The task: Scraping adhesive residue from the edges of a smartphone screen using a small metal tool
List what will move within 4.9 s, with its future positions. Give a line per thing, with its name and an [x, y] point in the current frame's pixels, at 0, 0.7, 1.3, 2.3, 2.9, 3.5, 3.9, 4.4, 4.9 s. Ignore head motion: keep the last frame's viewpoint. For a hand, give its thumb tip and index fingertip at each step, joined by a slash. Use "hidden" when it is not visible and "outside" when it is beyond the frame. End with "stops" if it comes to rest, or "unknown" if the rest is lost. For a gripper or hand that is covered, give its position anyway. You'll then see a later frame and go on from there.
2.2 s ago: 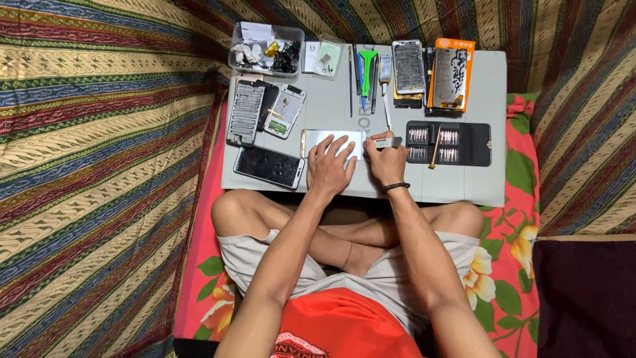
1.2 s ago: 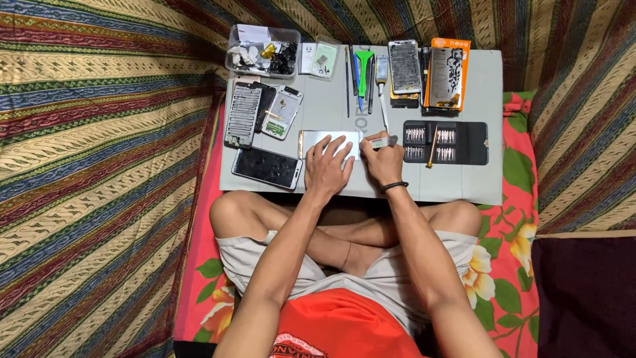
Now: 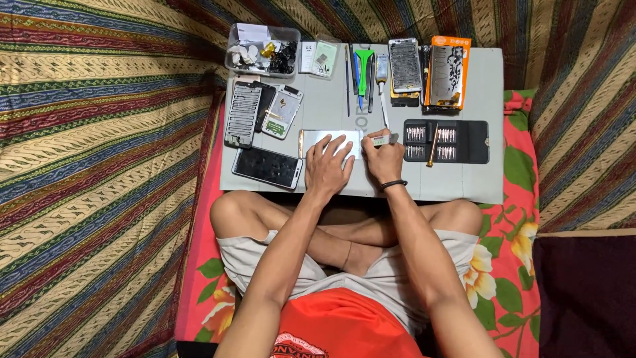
flat metal scraper blade: [383, 140] [382, 141] [382, 141] [383, 139] [382, 140] [383, 139] [382, 138] [400, 140] [383, 128]
right hand: [365, 140]/[370, 140] [364, 141]/[369, 140] [363, 143]/[368, 142] [365, 141]/[372, 142] [364, 142]/[370, 143] [365, 142]/[370, 143] [364, 145]/[370, 144] [385, 130]/[382, 133] [369, 140]/[372, 139]

